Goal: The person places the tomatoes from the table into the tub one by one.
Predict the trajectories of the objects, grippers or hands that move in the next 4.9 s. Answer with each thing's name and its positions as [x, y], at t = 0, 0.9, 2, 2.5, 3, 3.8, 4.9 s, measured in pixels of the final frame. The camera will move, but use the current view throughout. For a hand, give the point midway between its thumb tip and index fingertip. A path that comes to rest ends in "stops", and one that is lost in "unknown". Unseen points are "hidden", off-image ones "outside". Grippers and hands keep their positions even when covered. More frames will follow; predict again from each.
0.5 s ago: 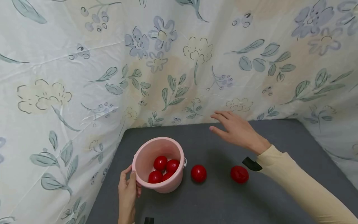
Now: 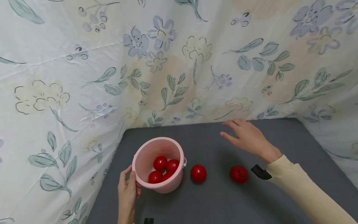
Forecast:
red tomato: [239, 174] [239, 174] [235, 165] [232, 141] [225, 109] [197, 121] [157, 131]
right hand: [224, 131] [226, 166] [229, 168] [225, 144] [219, 112] [191, 123] [151, 136]

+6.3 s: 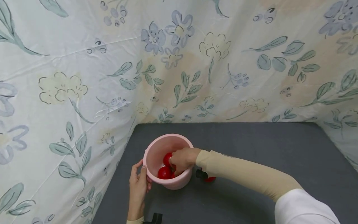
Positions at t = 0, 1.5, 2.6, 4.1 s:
red tomato: [209, 177] [209, 177] [208, 173] [210, 136]
right hand: [177, 176] [202, 129] [202, 172] [204, 137]

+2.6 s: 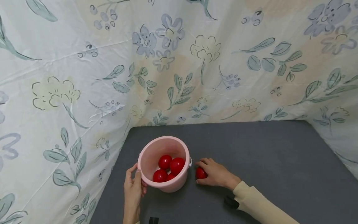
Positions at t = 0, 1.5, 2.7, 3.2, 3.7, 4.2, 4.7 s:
red tomato: [202, 174] [202, 137] [161, 136] [157, 150] [160, 159] [158, 164] [159, 165]
right hand: [197, 173] [198, 138] [157, 138] [154, 154] [157, 164] [157, 167] [156, 168]

